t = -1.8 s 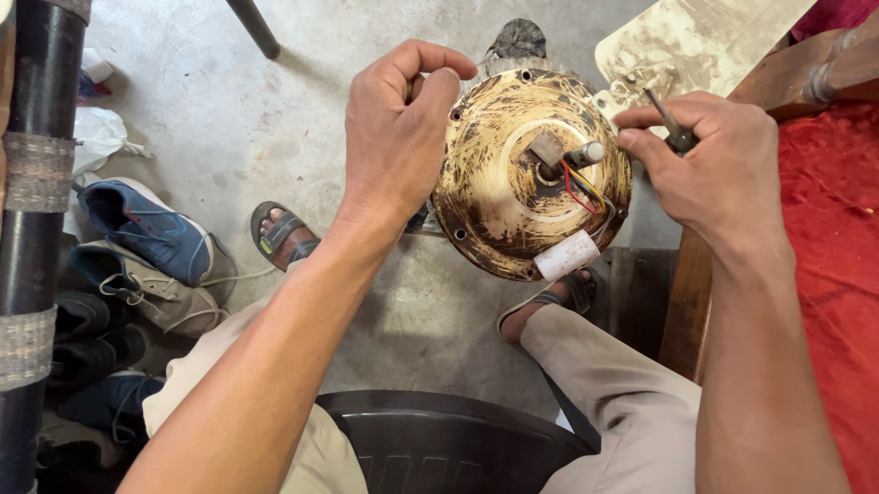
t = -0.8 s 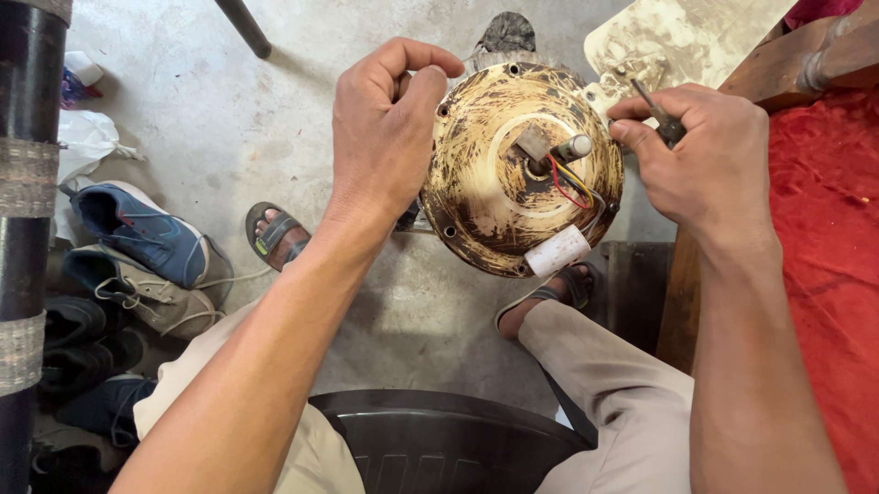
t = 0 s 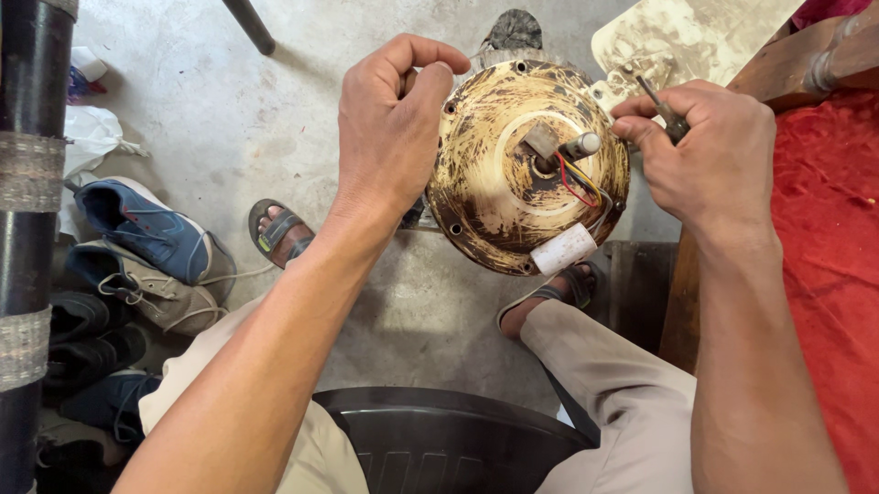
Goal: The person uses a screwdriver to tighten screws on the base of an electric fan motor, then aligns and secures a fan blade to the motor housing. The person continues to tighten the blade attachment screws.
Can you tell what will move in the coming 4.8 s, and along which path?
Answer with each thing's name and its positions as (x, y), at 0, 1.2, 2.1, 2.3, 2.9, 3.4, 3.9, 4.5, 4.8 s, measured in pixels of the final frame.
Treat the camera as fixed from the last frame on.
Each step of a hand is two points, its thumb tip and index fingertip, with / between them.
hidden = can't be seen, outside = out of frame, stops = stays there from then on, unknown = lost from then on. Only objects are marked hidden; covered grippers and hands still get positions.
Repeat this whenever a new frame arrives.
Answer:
tester screwdriver with clear green handle: (672, 121) (741, 62) (719, 57) (733, 62) (729, 72) (736, 76) (756, 88) (678, 120) (676, 120)
right hand: (618, 122)/(626, 104) (761, 60)/(773, 36) (703, 86)/(776, 23) (710, 76)/(786, 19) (693, 92)/(770, 47) (695, 93)/(764, 53) (721, 88)/(710, 65) (633, 119)/(637, 106) (628, 120)/(639, 111)

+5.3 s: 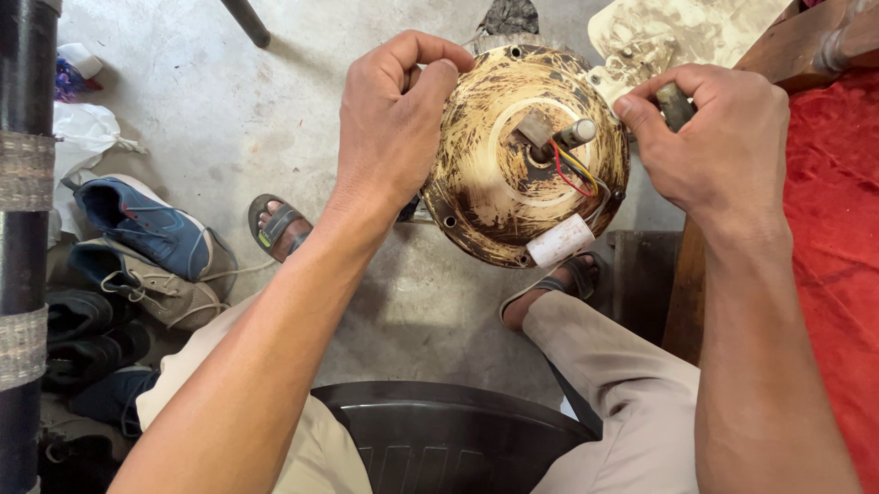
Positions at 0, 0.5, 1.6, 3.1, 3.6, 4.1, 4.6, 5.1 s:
tester screwdriver with clear green handle: (674, 106) (669, 108) hidden (734, 79) (736, 55) (738, 71) (733, 71) (720, 52)
right hand: (625, 104)/(641, 93) (622, 111)/(634, 91) (668, 44)/(671, 127) (784, 45)/(795, 22) (857, 59)/(763, 65) (814, 64)/(746, 76) (806, 57)/(739, 78) (724, 68)/(757, 24)

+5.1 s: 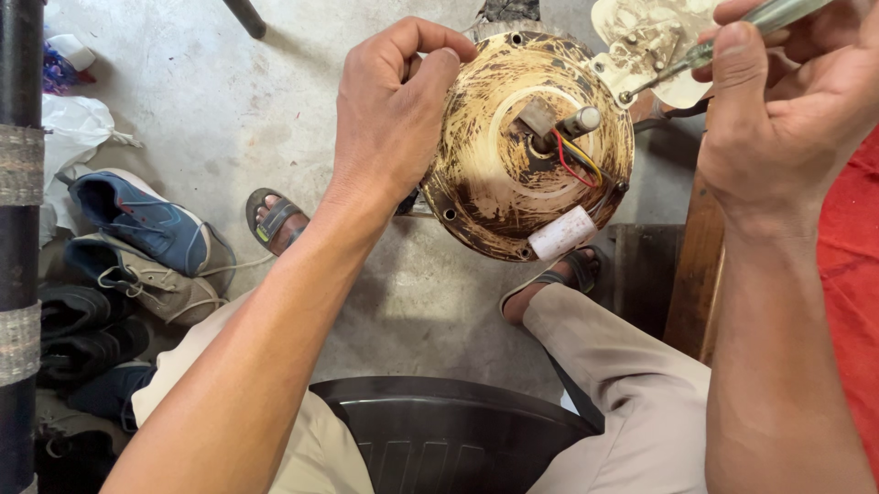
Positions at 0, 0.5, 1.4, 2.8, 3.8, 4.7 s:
tester screwdriver with clear green handle: (728, 40) (723, 40) (714, 41) (731, 39) (703, 44) (723, 44)
left hand: (442, 59)/(466, 60) (444, 61)/(467, 61) (450, 68)/(473, 67) (454, 61)/(472, 63) (455, 65)/(472, 67) (482, 77)/(492, 81)
right hand: (732, 57)/(767, 10) (726, 70)/(781, 13) (721, 67)/(759, 23) (711, 73)/(784, 19) (697, 82)/(766, 20) (678, 70)/(712, 47)

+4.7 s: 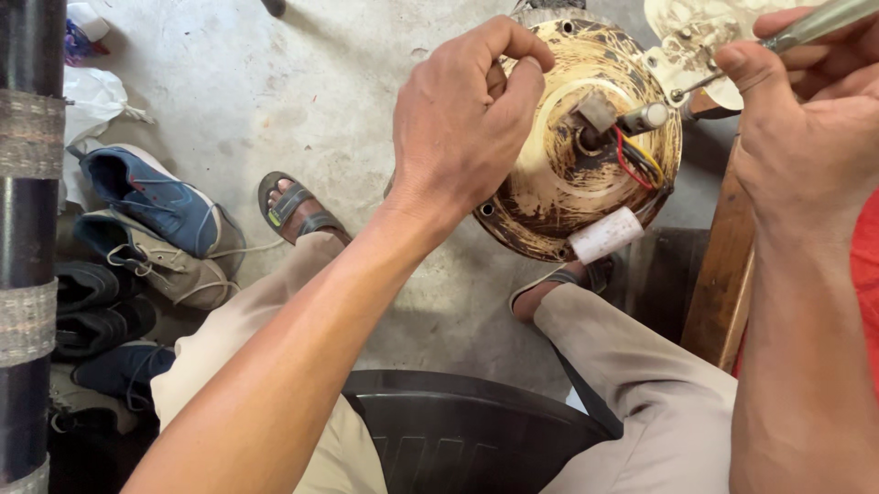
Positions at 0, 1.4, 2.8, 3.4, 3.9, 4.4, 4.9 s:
tester screwdriver with clear green handle: (783, 41) (746, 48) (712, 66) (707, 71) stops
right hand: (731, 66)/(769, 43) (749, 69)/(776, 49) (759, 61)/(723, 75) (742, 68)/(723, 72) (759, 50)/(729, 88) (751, 71)/(734, 81) (748, 66)/(733, 114)

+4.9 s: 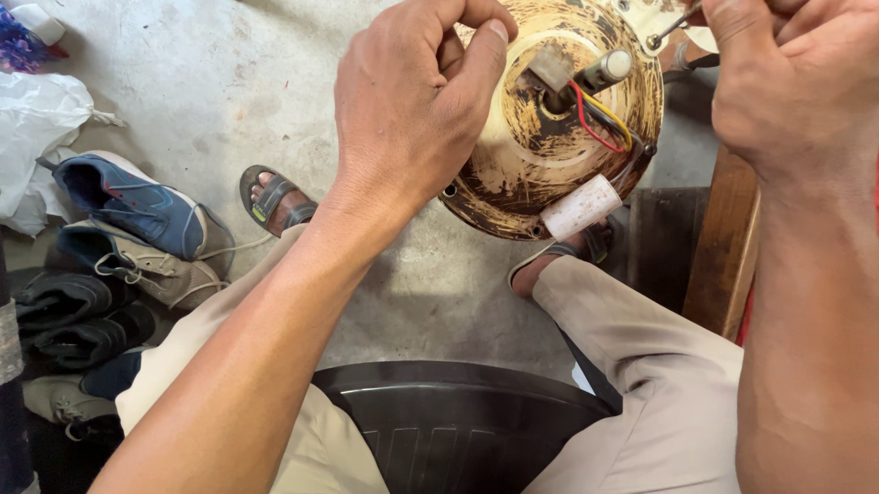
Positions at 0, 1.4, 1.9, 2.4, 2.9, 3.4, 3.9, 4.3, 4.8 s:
tester screwdriver with clear green handle: (684, 19) hidden (688, 14) (685, 18) outside (693, 10) (687, 11) (680, 16) (687, 12)
left hand: (489, 31)/(495, 38) outside/(422, 80) outside/(470, 5) outside/(476, 13) outside/(472, 12) outside/(476, 12) outside/(478, 11) (474, 3)/(484, 15) (486, 16)/(495, 23)
right hand: (731, 8)/(718, 65) (737, 31)/(711, 59) (740, 2)/(716, 29) (727, 11)/outside outside (739, 3)/(753, 37) (743, 15)/outside (728, 8)/(715, 4) (742, 10)/(723, 49)

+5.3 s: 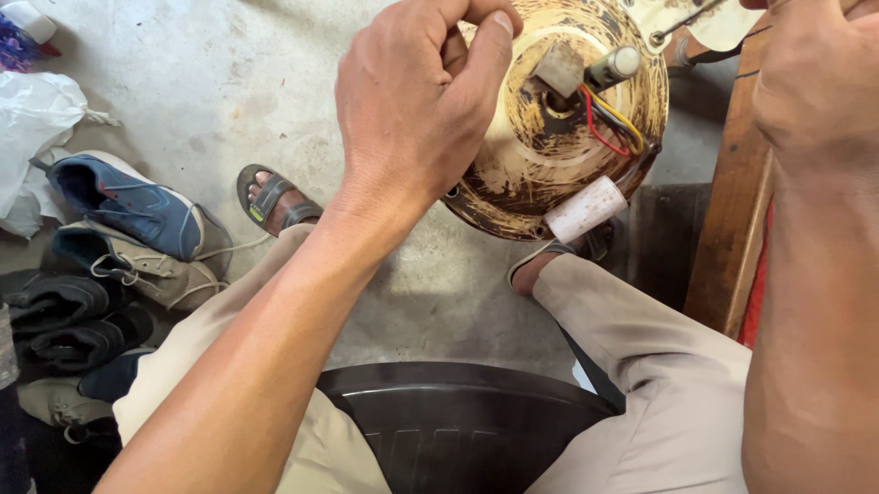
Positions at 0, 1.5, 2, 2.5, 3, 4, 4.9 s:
tester screwdriver with clear green handle: (694, 16) hidden hidden (675, 26) (675, 23) (673, 19) hidden
left hand: (497, 19)/(505, 26) (511, 16)/(461, 76) (512, 8)/(458, 72) (507, 9)/(451, 82) (496, 5)/(470, 58) (492, 9)/(488, 34) (499, 25)/(458, 76)
right hand: (785, 23)/(759, 59) (774, 4)/(749, 69) (772, 2)/(746, 73) (770, 5)/(752, 78) (776, 8)/(760, 85) (778, 7)/(770, 64) (744, 14)/(750, 50)

